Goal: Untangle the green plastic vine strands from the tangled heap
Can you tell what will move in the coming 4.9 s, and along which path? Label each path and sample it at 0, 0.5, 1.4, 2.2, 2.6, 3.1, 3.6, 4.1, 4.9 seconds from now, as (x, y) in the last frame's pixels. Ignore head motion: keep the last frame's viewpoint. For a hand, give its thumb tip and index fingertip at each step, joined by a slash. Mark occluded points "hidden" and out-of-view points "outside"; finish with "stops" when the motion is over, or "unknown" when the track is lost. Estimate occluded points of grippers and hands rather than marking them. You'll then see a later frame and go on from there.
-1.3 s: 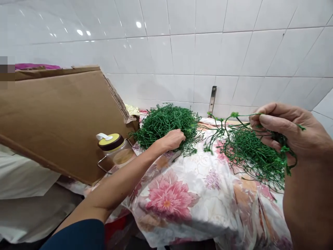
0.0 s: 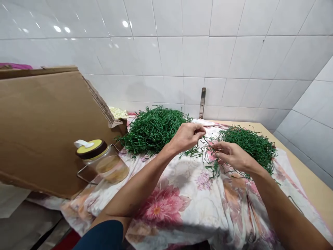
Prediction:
small clump of green plastic vine strands: (202, 153) (205, 155) (204, 164) (205, 161) (207, 158) (206, 157) (208, 158) (208, 160) (206, 162)
left hand: (204, 134)/(206, 136) (210, 149)/(209, 140) (214, 157)/(211, 158) (211, 147)/(205, 150) (212, 148)/(205, 146) (214, 147)/(205, 151) (211, 147)/(204, 146) (215, 154)/(205, 163) (212, 148)/(208, 152)
right hand: (215, 153)/(211, 148) (210, 159)/(206, 147) (214, 148)/(213, 147) (215, 144)/(218, 147) (219, 143)/(221, 146) (219, 145)/(221, 147) (221, 145)/(222, 147) (220, 146)/(221, 147) (218, 152)/(214, 149)

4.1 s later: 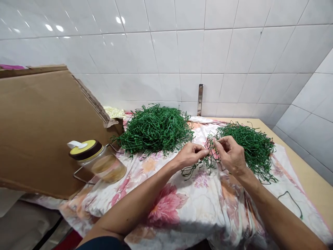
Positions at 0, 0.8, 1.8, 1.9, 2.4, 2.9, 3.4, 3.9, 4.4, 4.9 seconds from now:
small clump of green plastic vine strands: (204, 158) (203, 160) (199, 155) (198, 154) (201, 153) (204, 156) (207, 157) (206, 158) (206, 155) (199, 151)
left hand: (211, 152)/(202, 161) (208, 146)/(205, 150) (201, 142)/(198, 140) (200, 140)/(197, 139) (206, 146)/(203, 142) (209, 146)/(204, 144) (212, 150)/(208, 147) (211, 150)/(205, 150) (210, 147)/(204, 151) (203, 140)/(200, 144)
right hand: (216, 143)/(218, 145) (214, 150)/(210, 147) (211, 152)/(210, 155) (210, 153)/(209, 156) (213, 148)/(213, 150) (213, 149)/(212, 148) (212, 150)/(213, 153) (214, 149)/(213, 150) (227, 140)/(224, 135) (206, 157)/(201, 156)

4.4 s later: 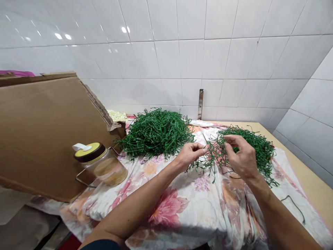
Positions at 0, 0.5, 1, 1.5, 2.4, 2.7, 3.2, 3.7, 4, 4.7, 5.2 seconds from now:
small clump of green plastic vine strands: (207, 158) (200, 154) (197, 157) (206, 149) (208, 160) (209, 159) (210, 159) (210, 161) (201, 161) (205, 160) (205, 157)
left hand: (211, 150)/(205, 154) (204, 143)/(201, 147) (204, 144)/(200, 149) (203, 146)/(204, 149) (211, 155)/(210, 157) (209, 154)/(208, 157) (209, 154)/(207, 157) (209, 157)/(207, 160) (209, 150)/(205, 156) stops
right hand: (227, 143)/(224, 138) (207, 159)/(202, 158) (202, 163)/(199, 164) (221, 148)/(218, 145) (214, 156)/(214, 158) (214, 159)/(215, 160) (212, 158)/(212, 161) (218, 154)/(217, 156) (234, 138)/(234, 138) (210, 154)/(208, 151) (210, 152)/(208, 153)

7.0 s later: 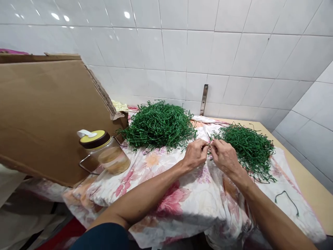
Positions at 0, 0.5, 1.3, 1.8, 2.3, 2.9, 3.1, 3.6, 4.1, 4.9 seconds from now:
small clump of green plastic vine strands: (208, 149) (200, 154) (201, 156) (202, 155) (203, 155) (202, 157) (201, 157) (205, 156) (208, 155) (206, 157)
left hand: (207, 146)/(208, 151) (207, 144)/(207, 145) (209, 146)/(205, 143) (211, 145)/(207, 142) (212, 147)/(208, 144) (212, 148)/(210, 152) (210, 147)/(208, 150) (214, 145)/(210, 149) stops
right hand: (212, 147)/(211, 147) (239, 134)/(238, 136) (248, 132)/(249, 126) (214, 145)/(213, 145) (213, 149)/(210, 143) (213, 152)/(210, 150) (213, 150)/(211, 149) (213, 148)/(213, 146) (212, 149)/(216, 154) (210, 150)/(215, 154)

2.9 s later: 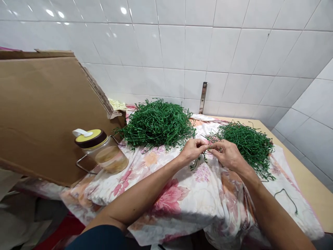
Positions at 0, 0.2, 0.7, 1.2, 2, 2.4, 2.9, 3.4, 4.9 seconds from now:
small clump of green plastic vine strands: (200, 156) (199, 156) (204, 155) (206, 153) (204, 156) (205, 155) (203, 155) stops
left hand: (211, 147)/(208, 151) (209, 146)/(206, 149) (212, 144)/(208, 148) (210, 145)/(209, 148) (211, 146)/(209, 150) (211, 148)/(208, 151) (206, 146)/(205, 149) (206, 141)/(204, 145) (204, 147)/(203, 150)
right hand: (211, 150)/(209, 149) (212, 149)/(209, 148) (212, 147)/(211, 145) (211, 148)/(214, 152) (208, 149)/(213, 153) (209, 150)/(214, 153) (207, 150)/(209, 153) (206, 147)/(208, 145) (207, 155)/(206, 159)

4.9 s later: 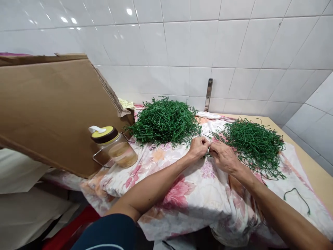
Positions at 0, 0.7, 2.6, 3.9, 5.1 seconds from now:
small clump of green plastic vine strands: (208, 150) (201, 139) (200, 146) (200, 147) (208, 149)
left hand: (210, 143)/(209, 147) (203, 128)/(200, 133) (209, 133)/(204, 138) (211, 135)/(206, 139) (215, 141)/(215, 141)
right hand: (213, 151)/(212, 155) (216, 142)/(217, 144) (244, 128)/(242, 132) unknown

